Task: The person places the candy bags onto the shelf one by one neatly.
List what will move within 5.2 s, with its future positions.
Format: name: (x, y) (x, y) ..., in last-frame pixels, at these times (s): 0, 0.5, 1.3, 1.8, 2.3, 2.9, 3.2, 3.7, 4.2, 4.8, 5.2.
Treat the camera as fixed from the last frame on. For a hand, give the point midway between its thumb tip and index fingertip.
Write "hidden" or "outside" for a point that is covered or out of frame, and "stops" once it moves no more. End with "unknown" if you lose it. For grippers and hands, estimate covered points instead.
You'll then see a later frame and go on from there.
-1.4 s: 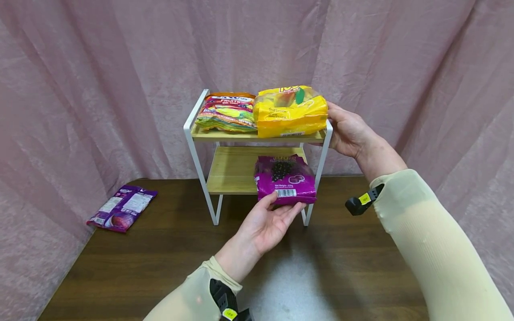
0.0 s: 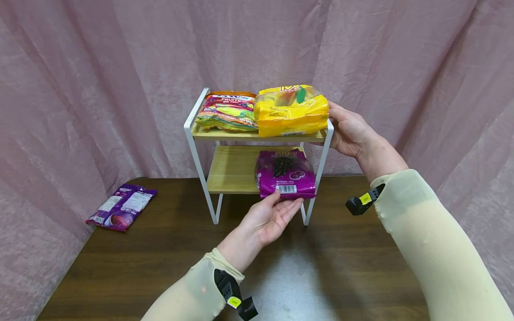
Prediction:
left hand: (282, 192) (285, 187) (283, 185) (284, 193) (295, 210) (297, 247) (293, 261) (280, 266) unknown

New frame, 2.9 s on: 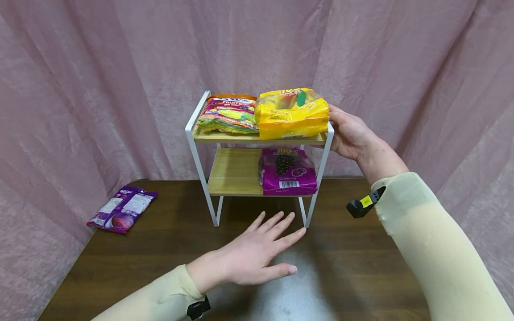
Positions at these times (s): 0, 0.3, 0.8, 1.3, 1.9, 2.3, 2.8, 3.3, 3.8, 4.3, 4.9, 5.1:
left hand: (298, 249) (294, 263) (280, 268) unknown

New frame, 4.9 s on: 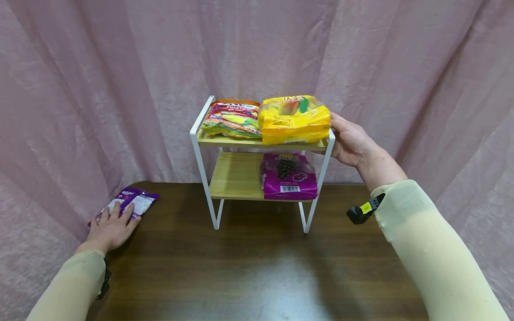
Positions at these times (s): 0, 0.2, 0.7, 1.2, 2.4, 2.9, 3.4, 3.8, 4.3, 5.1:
purple Fox's berries candy bag: (124, 210) (124, 210) (125, 210) (129, 212) hidden hidden (152, 223) (154, 224) (156, 229) (160, 241)

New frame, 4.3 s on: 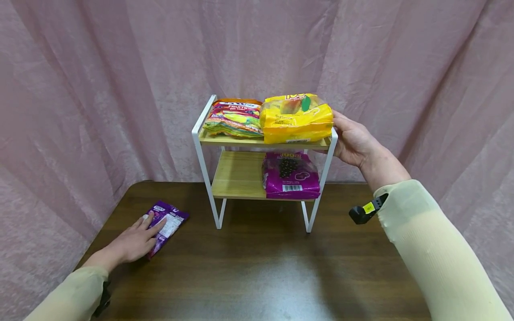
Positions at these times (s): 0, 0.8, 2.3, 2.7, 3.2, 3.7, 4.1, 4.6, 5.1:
purple Fox's berries candy bag: (158, 228) (163, 240) (189, 262) (203, 266) (215, 270) (223, 271) (231, 271) (244, 268) (247, 267)
left hand: (162, 228) (164, 240) (195, 261) (210, 266) (222, 269) (233, 270) (242, 269) (256, 267) (258, 261)

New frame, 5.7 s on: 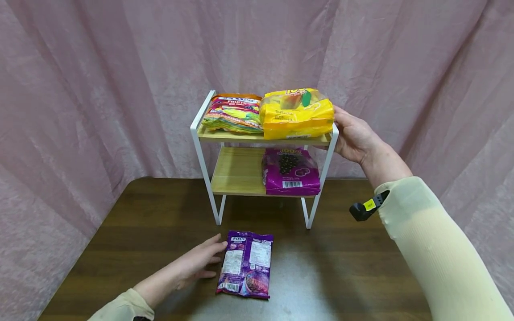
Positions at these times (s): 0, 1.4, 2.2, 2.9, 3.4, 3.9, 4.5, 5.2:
left hand: (225, 239) (269, 279) (258, 262) (240, 246) (227, 238) (225, 243) (225, 252) (222, 265)

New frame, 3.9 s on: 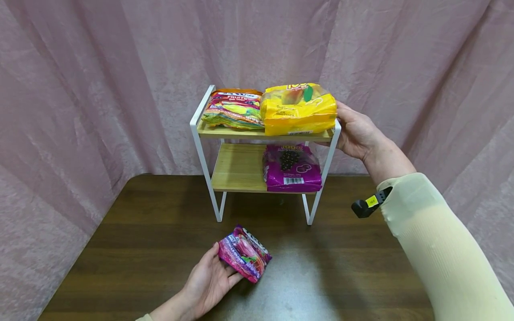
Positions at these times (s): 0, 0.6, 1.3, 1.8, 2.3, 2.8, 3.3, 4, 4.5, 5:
purple Fox's berries candy bag: (245, 254) (250, 259) (249, 264) (250, 263) (250, 263) (249, 263) (248, 261) (244, 259) stops
left hand: (225, 240) (225, 250) (223, 262) (235, 259) (255, 278) (257, 279) (260, 278) (263, 269) (258, 258) (218, 230)

